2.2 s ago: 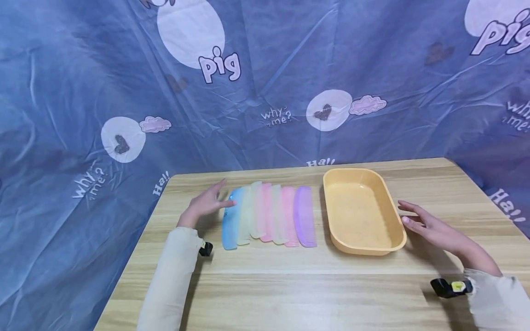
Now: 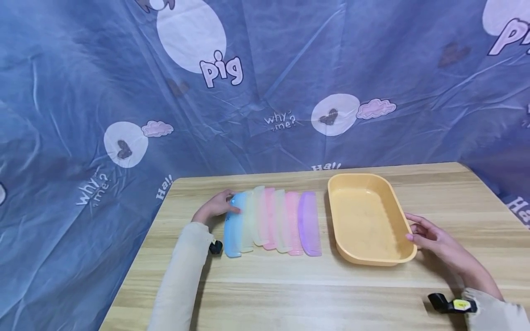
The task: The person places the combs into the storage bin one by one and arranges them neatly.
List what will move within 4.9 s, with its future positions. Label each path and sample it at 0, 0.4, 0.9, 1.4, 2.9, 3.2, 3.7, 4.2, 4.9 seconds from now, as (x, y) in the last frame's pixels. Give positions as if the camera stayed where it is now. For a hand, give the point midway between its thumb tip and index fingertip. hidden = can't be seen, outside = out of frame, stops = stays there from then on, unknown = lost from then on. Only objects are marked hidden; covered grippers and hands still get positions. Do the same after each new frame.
blue comb: (235, 225) (228, 226) (235, 217) (260, 205) (345, 213) (345, 217) (346, 220) (348, 229) (348, 229)
left hand: (243, 202) (237, 202) (238, 189) (261, 176) (347, 184) (351, 187) (350, 191) (345, 194) (336, 189)

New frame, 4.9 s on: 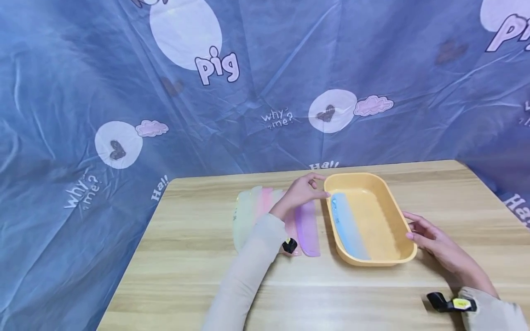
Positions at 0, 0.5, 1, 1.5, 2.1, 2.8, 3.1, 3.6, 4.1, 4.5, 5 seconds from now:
pale yellow translucent comb: (243, 221) (243, 221) (243, 221) (243, 221) (243, 221) (240, 222) (239, 223) (239, 223) (238, 222) (248, 216) (269, 207)
left hand: (335, 188) (301, 183) (270, 182) (253, 188) (246, 196) (247, 199) (248, 200) (248, 198) (250, 195) (254, 188) (271, 179)

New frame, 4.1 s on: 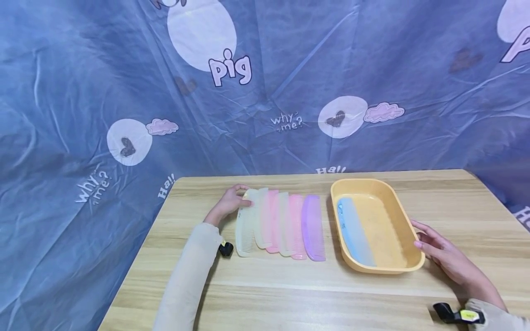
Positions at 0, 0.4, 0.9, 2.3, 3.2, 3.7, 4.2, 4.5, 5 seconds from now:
pale yellow translucent comb: (246, 222) (256, 217) (279, 209) (352, 206) (370, 215) (374, 217) (381, 226) stops
left hand: (256, 197) (261, 190) (279, 181) (340, 176) (364, 185) (369, 185) (379, 195) (378, 200) (378, 200)

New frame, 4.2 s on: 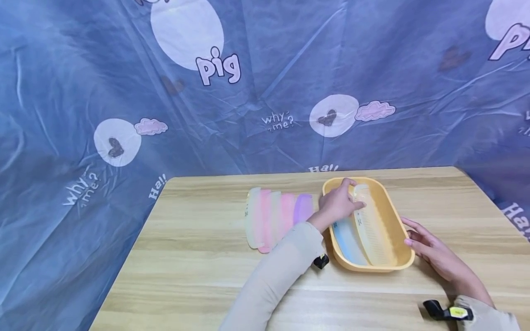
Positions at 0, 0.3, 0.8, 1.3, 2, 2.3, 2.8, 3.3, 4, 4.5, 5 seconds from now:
left hand: (369, 194) (369, 198) (368, 198) (368, 202) (368, 209) (368, 211) (367, 214) (372, 218) (380, 234) (379, 241) (380, 240)

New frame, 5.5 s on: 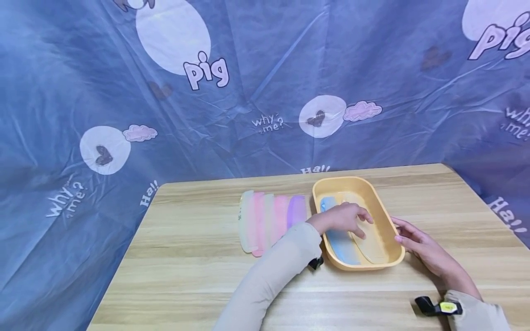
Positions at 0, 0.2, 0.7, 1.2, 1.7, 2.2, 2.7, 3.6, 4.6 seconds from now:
pale yellow translucent comb: (247, 222) (247, 222) (247, 222) (247, 222) (247, 222) (247, 222) (247, 222) (235, 228) (232, 231)
left hand: (377, 233) (375, 226) (348, 214) (318, 203) (286, 188) (262, 187) (250, 193) (251, 199) (250, 201)

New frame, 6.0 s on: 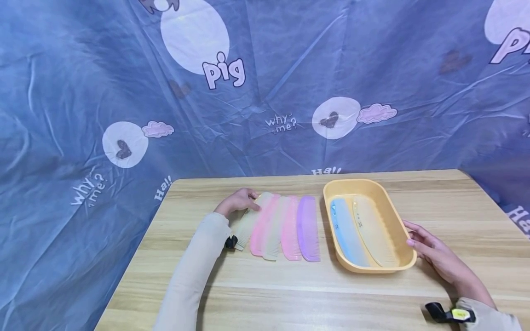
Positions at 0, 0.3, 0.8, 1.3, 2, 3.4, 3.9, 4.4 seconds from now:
pale yellow translucent comb: (250, 222) (248, 222) (250, 219) (264, 213) (297, 203) (345, 221) (347, 224) (347, 226)
left hand: (264, 204) (265, 204) (264, 202) (271, 190) (297, 177) (346, 194) (346, 196) (343, 198)

